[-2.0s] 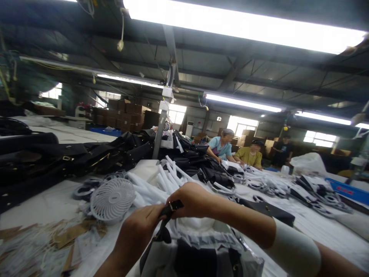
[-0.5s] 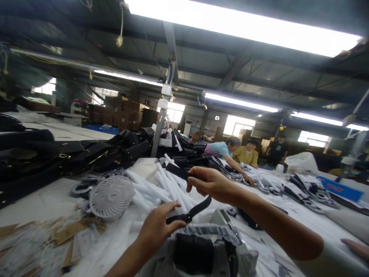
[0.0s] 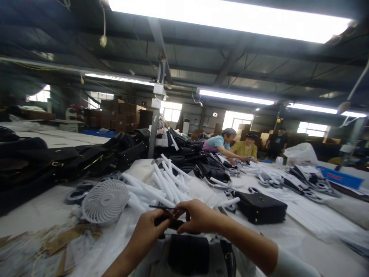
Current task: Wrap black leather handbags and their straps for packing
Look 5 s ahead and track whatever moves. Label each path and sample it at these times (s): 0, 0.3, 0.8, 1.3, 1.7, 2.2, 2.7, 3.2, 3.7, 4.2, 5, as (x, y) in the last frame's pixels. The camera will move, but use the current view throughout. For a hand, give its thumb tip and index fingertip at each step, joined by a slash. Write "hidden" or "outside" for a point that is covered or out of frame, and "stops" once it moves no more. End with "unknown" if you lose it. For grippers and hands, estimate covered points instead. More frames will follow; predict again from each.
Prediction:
black handbag in white wrapping with buckled handle: (189, 255) (188, 255) (186, 259) (183, 258) (180, 256) (180, 258) (191, 254) (187, 257) (182, 258) (181, 252) (181, 256)
left hand: (172, 219)/(175, 218) (171, 214)/(174, 209) (165, 224)/(163, 215) (162, 225)/(161, 217) (151, 215)/(153, 203) (158, 215)/(159, 204) (162, 224)/(164, 215) (164, 219)/(166, 215) (161, 229)/(163, 218) (159, 231)/(161, 221) (150, 227)/(155, 219)
right hand: (179, 235)/(173, 216) (182, 232)/(174, 214) (182, 220)/(175, 215) (176, 196)/(172, 190) (171, 203)/(168, 202) (163, 216)/(160, 206) (165, 226)/(163, 213) (168, 221)/(165, 217) (170, 223)/(167, 219) (163, 227)/(159, 222) (160, 234)/(154, 216)

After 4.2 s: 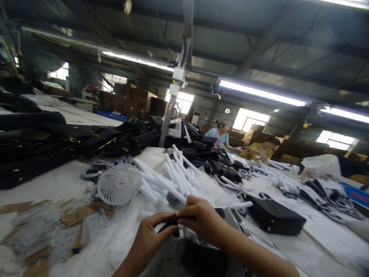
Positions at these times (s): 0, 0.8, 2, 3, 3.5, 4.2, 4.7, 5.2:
black handbag in white wrapping with buckled handle: (202, 257) (202, 262) (200, 259) (194, 264) (181, 230) outside (188, 269) (188, 268)
left hand: (177, 228)/(178, 217) (168, 223)/(172, 214) (114, 255)/(111, 252) (160, 238)/(165, 228) (166, 249)/(166, 223) (155, 276)/(158, 261) (155, 255)/(161, 246) (155, 265)/(158, 253)
right hand: (181, 224)/(177, 219) (177, 231)/(171, 211) (187, 222)/(180, 205) (196, 236)/(187, 225) unknown

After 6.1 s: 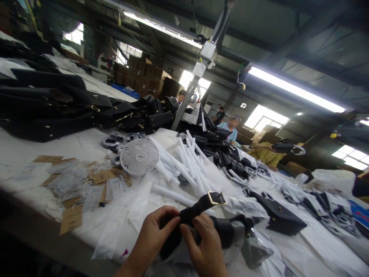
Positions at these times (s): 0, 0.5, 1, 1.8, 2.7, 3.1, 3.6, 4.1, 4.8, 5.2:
black handbag in white wrapping with buckled handle: (205, 235) (203, 236) (202, 236) (203, 232) (203, 236) (209, 238) (212, 232) (203, 218) (243, 258) (235, 263)
left hand: (180, 219)/(179, 216) (180, 221)/(180, 216) (182, 221)/(179, 217) (186, 223)/(186, 213) (183, 223)/(185, 218) (185, 223)/(184, 219) (210, 249)/(215, 238) (203, 243)/(211, 228) (224, 207)/(210, 184) (225, 216)/(212, 188)
right hand: (184, 226)/(182, 222) (187, 219)/(182, 222) (187, 223)/(184, 228) (187, 224)/(183, 225) (190, 227)/(186, 231) (224, 236)/(214, 218) (214, 223)/(210, 201) (208, 210)/(204, 194) (238, 221)/(241, 207) (230, 206)/(224, 199)

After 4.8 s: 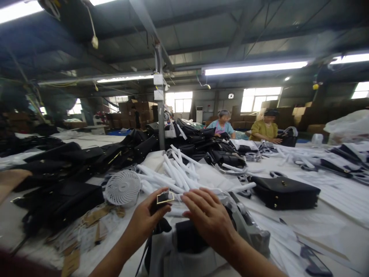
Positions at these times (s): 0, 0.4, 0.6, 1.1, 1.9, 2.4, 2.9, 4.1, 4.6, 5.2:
black handbag in white wrapping with buckled handle: (190, 242) (188, 250) (186, 250) (188, 253) (184, 257) (181, 250) (197, 243) (198, 244) (198, 241) (200, 239)
left hand: (170, 203)/(167, 187) (171, 210)/(166, 190) (173, 213)/(171, 198) (170, 200)/(177, 194) (167, 209)/(171, 202) (171, 211)/(178, 201) (172, 205)/(173, 206) (153, 222)/(162, 214) (151, 203)/(158, 197) (160, 209)/(164, 210)
right hand: (186, 210)/(182, 198) (185, 200)/(180, 196) (194, 187)/(193, 189) (187, 209)/(183, 194) (180, 212)/(174, 204) (177, 218)/(171, 204) (158, 230)/(157, 225) (153, 221)/(151, 228) (159, 222)/(151, 221) (163, 222)/(162, 217)

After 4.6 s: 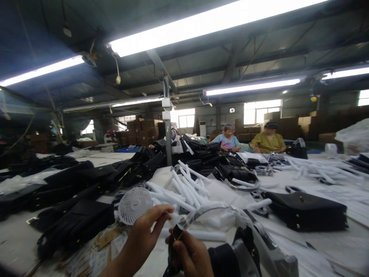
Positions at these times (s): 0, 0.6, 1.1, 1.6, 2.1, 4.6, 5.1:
black handbag in white wrapping with buckled handle: (219, 262) (220, 259) (221, 273) outside outside outside outside
left hand: (169, 219)/(176, 214) (178, 226)/(182, 227) (180, 238)/(181, 229) (180, 235)/(184, 225) (194, 222)/(191, 235) unknown
right hand: (179, 240)/(169, 241) (182, 240)/(179, 236) (183, 241)/(182, 235) (212, 223)/(203, 225) (228, 196)/(220, 200) unknown

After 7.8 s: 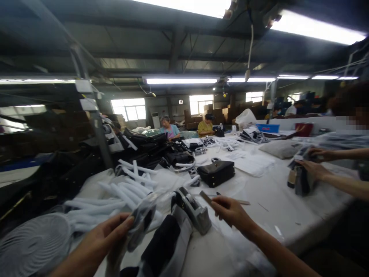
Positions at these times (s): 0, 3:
black handbag in white wrapping with buckled handle: (164, 246) outside
coiled black strap in plastic wrap: (141, 223) (159, 223)
piece of clear tape: (206, 198) (138, 219)
right hand: (211, 202)/(209, 204) (145, 239)/(147, 229)

